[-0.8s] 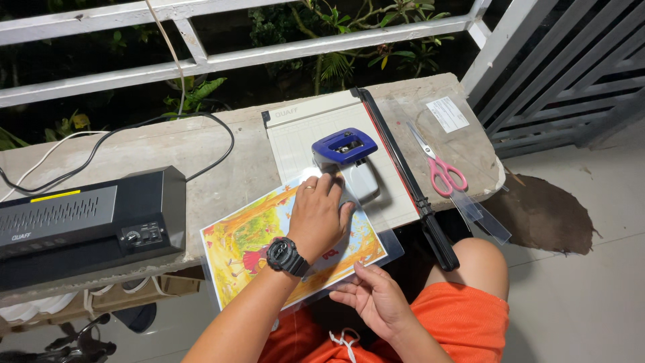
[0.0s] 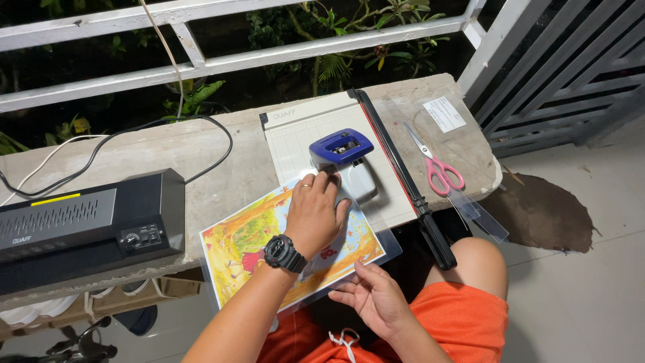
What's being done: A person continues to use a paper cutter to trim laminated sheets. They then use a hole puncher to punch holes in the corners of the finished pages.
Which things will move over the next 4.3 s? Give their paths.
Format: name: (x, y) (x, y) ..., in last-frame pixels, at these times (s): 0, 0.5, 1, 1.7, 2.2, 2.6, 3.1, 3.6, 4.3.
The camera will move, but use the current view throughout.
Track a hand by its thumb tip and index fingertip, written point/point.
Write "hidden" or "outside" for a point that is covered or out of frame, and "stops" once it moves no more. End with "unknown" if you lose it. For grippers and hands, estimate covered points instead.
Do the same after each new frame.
laminated Little Red Riding Hood sheet: (294, 242) (295, 242) (294, 241) (294, 240) (294, 244) (295, 244) (309, 285) (344, 295) (353, 294)
left hand: (349, 202)/(338, 180) (349, 201)/(337, 179) (345, 199)/(336, 177) (339, 198)/(336, 179) (338, 198)/(334, 178) (341, 201)/(336, 177) (282, 268)/(260, 239) (243, 291)/(245, 275) (306, 184)/(303, 185)
right hand: (355, 262)/(355, 270) (355, 261)/(356, 269) (400, 260)/(423, 233) (357, 192)/(346, 175) (350, 187)/(342, 166) (367, 221)/(378, 197) (393, 277)/(387, 264) (442, 313)/(435, 293) (437, 324)/(421, 300)

